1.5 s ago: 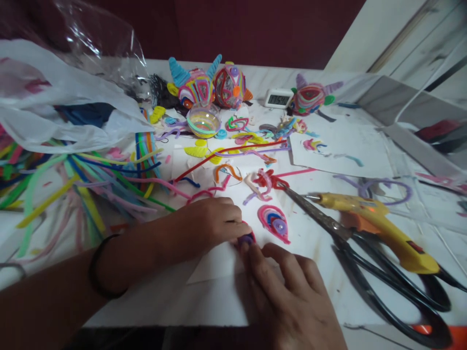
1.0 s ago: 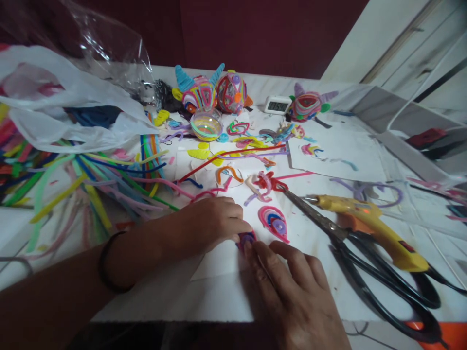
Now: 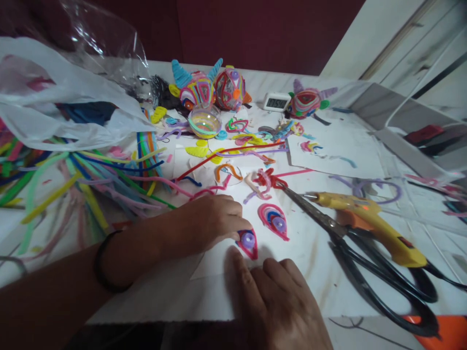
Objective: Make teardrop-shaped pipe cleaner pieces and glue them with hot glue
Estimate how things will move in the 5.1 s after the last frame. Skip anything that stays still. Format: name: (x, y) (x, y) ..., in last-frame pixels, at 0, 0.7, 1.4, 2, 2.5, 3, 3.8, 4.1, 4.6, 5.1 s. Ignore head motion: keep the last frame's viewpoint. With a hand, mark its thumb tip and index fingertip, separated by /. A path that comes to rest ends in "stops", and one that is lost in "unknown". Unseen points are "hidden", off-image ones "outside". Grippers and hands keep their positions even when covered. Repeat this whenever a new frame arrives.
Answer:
left hand: (243, 236)/(245, 236) (242, 234)/(246, 235) (241, 234)/(243, 236) (240, 235)/(242, 236) (238, 234)/(244, 235) (241, 233)/(240, 237) (241, 230)/(250, 231) stops
right hand: (244, 289)/(235, 252) (245, 281)/(235, 247) (246, 284)/(236, 248) (265, 286)/(251, 259) (264, 286)/(247, 260) (273, 280)/(262, 263) (273, 274)/(261, 252) (270, 275)/(258, 252) (270, 274)/(258, 249) (277, 276)/(264, 256)

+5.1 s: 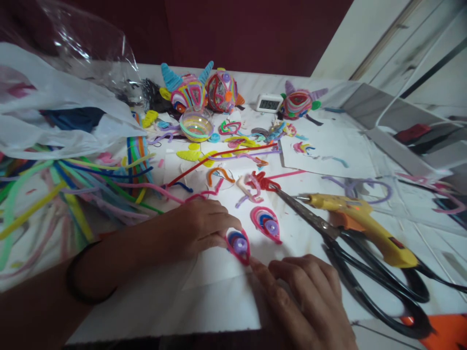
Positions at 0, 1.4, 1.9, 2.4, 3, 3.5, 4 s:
short white pipe cleaner piece: (242, 187) (242, 187) (249, 183) (245, 142) (240, 171) (253, 160) (235, 157)
short light pink pipe cleaner scrap: (254, 183) (254, 183) (258, 181) (254, 140) (249, 171) (276, 178) (315, 175)
left hand: (233, 243)/(242, 235) (246, 141)/(249, 135) (246, 183)/(247, 189) (239, 146)/(241, 155) (227, 163)/(228, 175) (240, 163)/(239, 176) (233, 161)/(235, 162)

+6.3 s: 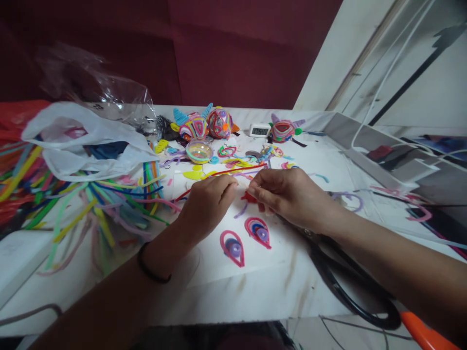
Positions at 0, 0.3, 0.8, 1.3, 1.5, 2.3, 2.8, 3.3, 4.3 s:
yellow hot glue gun: (339, 221) (339, 221) (339, 221) (339, 221) (343, 219) (349, 206) (327, 174) (323, 178) (323, 178)
large black-handled scissors: (320, 253) (320, 253) (320, 253) (320, 253) (320, 253) (320, 253) (320, 253) (322, 238) (329, 229)
short white pipe cleaner piece: (242, 184) (241, 186) (238, 187) (238, 186) (233, 174) (240, 180) (245, 186) (249, 190) (244, 189)
left hand: (233, 184)/(235, 191) (234, 184)/(234, 197) (247, 190)/(243, 183) (231, 168)/(235, 175) (236, 172)/(239, 177) (246, 183)/(244, 183) (248, 186)/(242, 188) (247, 192)/(246, 194) (242, 188)/(242, 195)
right hand: (251, 191)/(253, 198) (253, 190)/(252, 197) (248, 186)/(250, 187) (328, 209)/(325, 218) (356, 244)/(354, 253) (370, 224)/(370, 218) (341, 183)/(339, 181) (349, 265)/(342, 263) (341, 267)/(318, 229)

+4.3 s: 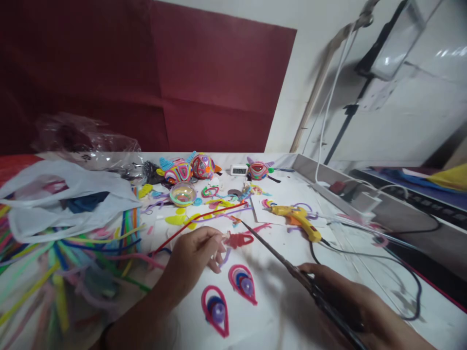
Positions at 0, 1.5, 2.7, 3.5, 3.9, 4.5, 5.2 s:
large black-handled scissors: (303, 279) (267, 273) (309, 288) (308, 300) stops
short white pipe cleaner piece: (225, 237) (213, 235) (218, 235) (225, 237) (220, 236) (222, 236) (226, 236)
left hand: (222, 237)/(224, 244) (220, 234)/(217, 248) (216, 239)/(220, 239) (217, 245)/(223, 245) (211, 240)/(216, 252) (209, 241)/(214, 249) (221, 242)/(221, 251)
right hand: (327, 325)/(300, 276) (260, 294)/(254, 262) (332, 307)/(314, 275) (233, 250)/(230, 252) (231, 242)/(227, 249) (230, 242)/(223, 249) (229, 229)/(230, 242)

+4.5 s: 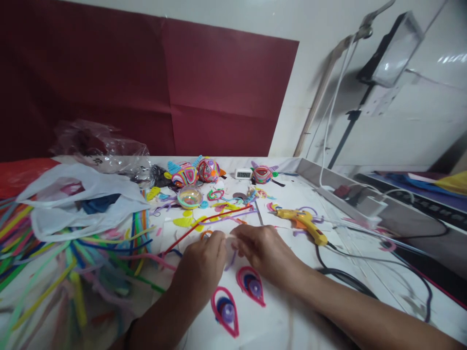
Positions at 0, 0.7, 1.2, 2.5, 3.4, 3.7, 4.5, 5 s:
short white pipe cleaner piece: (231, 237) (236, 237) (237, 241) (241, 249) (243, 248) (239, 245) (250, 252) (248, 254)
left hand: (219, 242)/(223, 250) (231, 242)/(231, 251) (240, 247)/(236, 262) (242, 256)/(243, 266) (238, 249)/(236, 265) (228, 232)/(231, 242) (233, 247)/(231, 256) (233, 260)/(231, 268)
right hand: (239, 242)/(233, 249) (239, 230)/(239, 243) (241, 239)/(242, 246) (248, 246)/(245, 252) (244, 254)/(237, 250) (237, 238)/(239, 246) (250, 245)/(249, 253) (245, 254)/(247, 260)

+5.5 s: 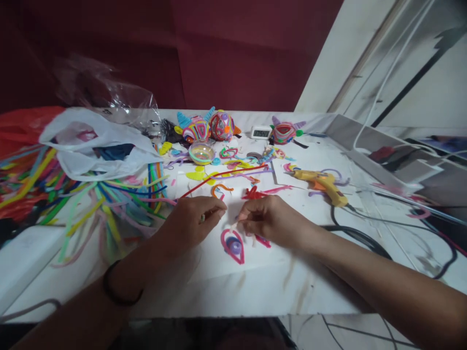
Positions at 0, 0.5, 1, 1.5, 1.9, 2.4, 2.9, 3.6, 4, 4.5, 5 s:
short white pipe cleaner piece: (233, 226) (229, 232) (229, 235) (229, 235) (229, 235) (229, 235) (229, 235) (232, 235) (234, 236) stops
left hand: (224, 211)/(226, 213) (219, 229)/(226, 233) (220, 231)/(224, 237) (221, 234)/(227, 238) (224, 235)/(228, 241) (225, 234)/(226, 242) (226, 233)/(229, 242) (228, 236)/(226, 247) (229, 236)/(233, 242) (229, 237)/(236, 242) (232, 230)/(237, 238)
right hand: (244, 226)/(242, 229) (237, 232)/(237, 237) (237, 232)/(233, 237) (237, 233)/(231, 239) (240, 233)/(229, 241) (242, 236)/(236, 240) (239, 235)/(235, 243) (244, 247)/(244, 247) (252, 256)/(250, 260) (246, 252)/(245, 258) (244, 249)/(245, 256)

